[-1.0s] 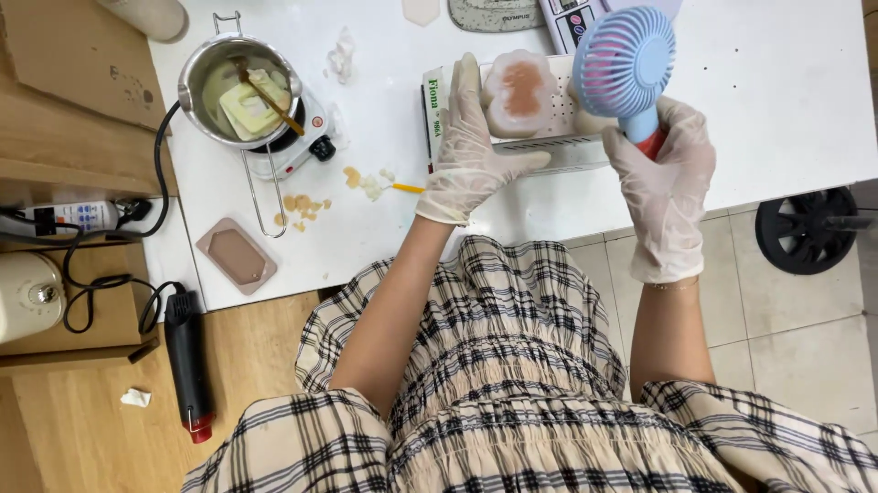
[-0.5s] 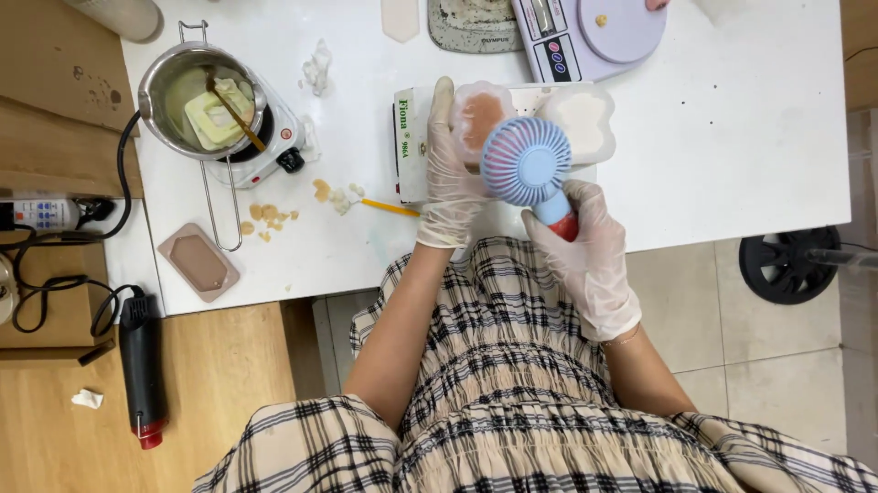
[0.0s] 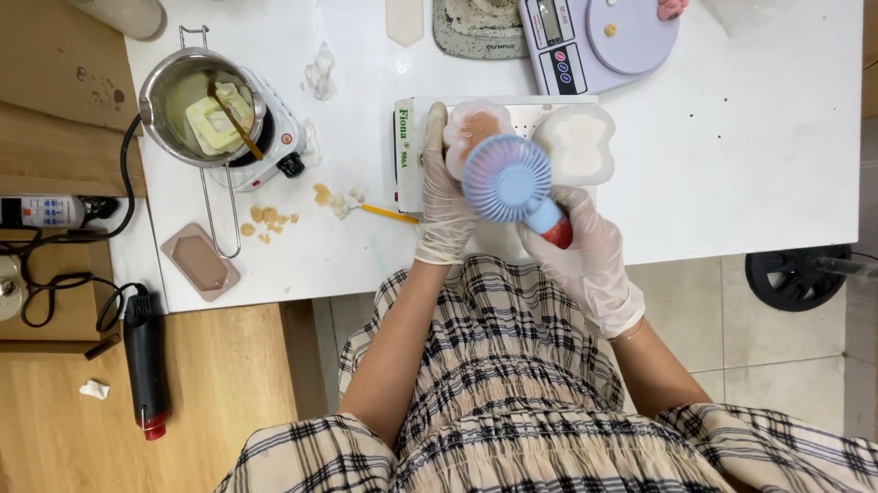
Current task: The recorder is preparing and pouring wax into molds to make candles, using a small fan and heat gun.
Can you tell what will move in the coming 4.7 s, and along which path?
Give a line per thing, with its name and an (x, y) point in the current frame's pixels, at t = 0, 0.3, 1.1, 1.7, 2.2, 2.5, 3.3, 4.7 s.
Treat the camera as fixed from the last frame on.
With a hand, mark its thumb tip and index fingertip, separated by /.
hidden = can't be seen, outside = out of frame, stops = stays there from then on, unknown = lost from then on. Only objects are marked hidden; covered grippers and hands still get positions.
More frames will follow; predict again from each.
small blue handheld fan: (519, 192) (514, 176) (547, 116) (536, 125) (555, 116) (543, 124) (532, 125) (455, 150)
left hand: (514, 184)/(435, 113) (518, 178)/(438, 105) (504, 206)/(458, 90) (455, 107)/(462, 93) (466, 99)/(467, 90) (463, 102)/(465, 90) (466, 99)/(467, 91) (467, 213)/(464, 191)
right hand: (524, 223)/(552, 188) (510, 215)/(541, 179) (527, 162)/(558, 146) (526, 169)/(556, 147) (532, 162)/(567, 148) (530, 167)/(558, 148) (524, 167)/(553, 142) (441, 229)/(486, 186)

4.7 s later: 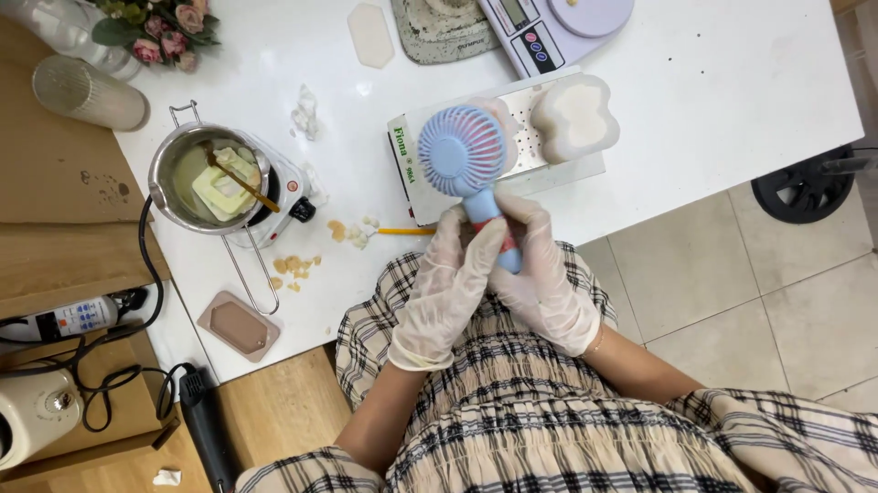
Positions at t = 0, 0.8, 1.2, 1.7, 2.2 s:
small blue handheld fan: (469, 174) (416, 142) (435, 134) (442, 118) (442, 117)
left hand: (502, 233)/(490, 210) (430, 188)/(417, 174) (440, 174)/(431, 165) (447, 156)/(437, 157) (443, 152)/(438, 155)
right hand: (475, 250)/(508, 198) (593, 171)/(588, 158) (584, 182)/(578, 169) (588, 183)/(582, 172) (582, 187)/(576, 177)

